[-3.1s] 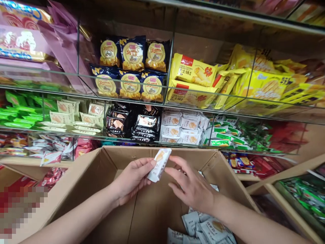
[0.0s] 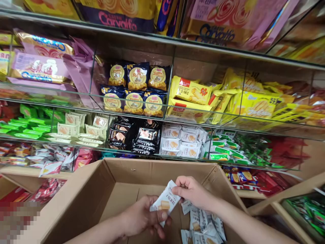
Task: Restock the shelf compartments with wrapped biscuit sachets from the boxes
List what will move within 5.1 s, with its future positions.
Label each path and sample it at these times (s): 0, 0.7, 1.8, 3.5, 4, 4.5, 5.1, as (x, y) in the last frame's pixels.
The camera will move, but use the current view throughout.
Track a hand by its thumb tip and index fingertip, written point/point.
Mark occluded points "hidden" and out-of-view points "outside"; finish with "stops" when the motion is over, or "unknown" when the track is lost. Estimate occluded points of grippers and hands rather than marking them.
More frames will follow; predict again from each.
white biscuit sachet: (166, 201) (168, 214) (193, 130) hidden hidden hidden hidden
white biscuit sachet: (184, 185) (184, 185) (184, 185) (184, 185) (184, 185) (184, 185) (169, 192)
left hand: (169, 212)/(170, 211) (167, 193)/(164, 194) (163, 188)/(162, 188) (156, 239)/(163, 232) unknown
right hand: (173, 188)/(176, 192) (175, 217)/(173, 208) (203, 137)/(200, 133) (162, 119)/(164, 118) (168, 127)/(168, 129) (167, 124)/(165, 122) (179, 186)/(178, 188)

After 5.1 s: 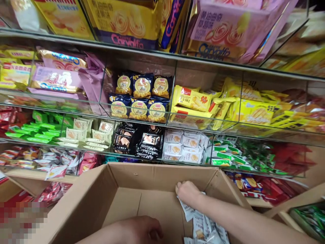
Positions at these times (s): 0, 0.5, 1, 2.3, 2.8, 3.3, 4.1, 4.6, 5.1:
white biscuit sachet: (172, 196) (155, 204) (155, 184) hidden hidden hidden hidden hidden hidden
white biscuit sachet: (187, 211) (187, 211) (187, 211) (187, 211) (187, 211) (177, 203) (161, 191) (159, 199) (162, 199)
left hand: outside/(164, 241) (166, 209)/(167, 204) (147, 175)/(158, 180) unknown
right hand: (181, 191)/(180, 193) (159, 199)/(156, 199) (165, 193)/(161, 188) (174, 131)/(171, 131) (173, 195)/(173, 198) unknown

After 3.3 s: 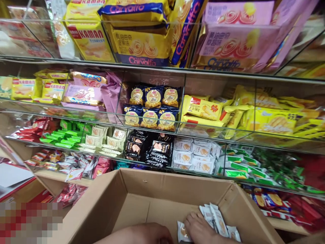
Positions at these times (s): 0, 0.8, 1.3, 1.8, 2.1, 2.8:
white biscuit sachet: (180, 217) (173, 200) (172, 209) (175, 209) (173, 205) (201, 147)
left hand: outside (170, 198)/(172, 195) (172, 199)/(172, 206) (169, 196)/(169, 201) (169, 199)/(166, 199) (173, 211)/(171, 211)

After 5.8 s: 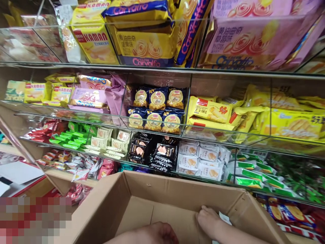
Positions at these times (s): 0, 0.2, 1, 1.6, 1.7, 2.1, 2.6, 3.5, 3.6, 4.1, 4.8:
white biscuit sachet: hidden hidden (183, 220) (178, 208) (178, 206) (180, 218) (183, 212) (179, 230) (181, 236) (175, 217) (178, 211)
left hand: outside outside (187, 233)/(191, 229) (174, 201)/(170, 191) (174, 202)/(172, 194) (181, 230)/(181, 221) (172, 202)/(186, 214) outside outside (179, 225)/(179, 215) (171, 199)/(178, 203)

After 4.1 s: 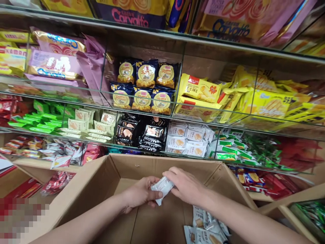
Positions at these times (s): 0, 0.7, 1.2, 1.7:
white biscuit sachet: (162, 189) (164, 183) (167, 184) (185, 157)
left hand: (166, 194)/(165, 187) (158, 174)/(165, 177) (169, 187)/(165, 180) (166, 182)/(167, 179)
right hand: (174, 187)/(166, 179) (172, 187)/(167, 182) (171, 198)/(175, 191) (190, 162)/(188, 155)

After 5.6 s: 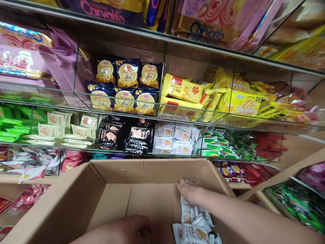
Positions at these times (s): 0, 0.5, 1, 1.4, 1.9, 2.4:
white biscuit sachet: hidden (186, 192) (175, 191) (161, 190) (159, 199) (166, 176)
left hand: outside/(153, 235) outside/(153, 231) (150, 238)/(153, 224) (154, 197)/(153, 181) (154, 190)/(152, 196) (163, 196)/(163, 198)
right hand: (190, 206)/(177, 187) (197, 209)/(189, 200) unknown

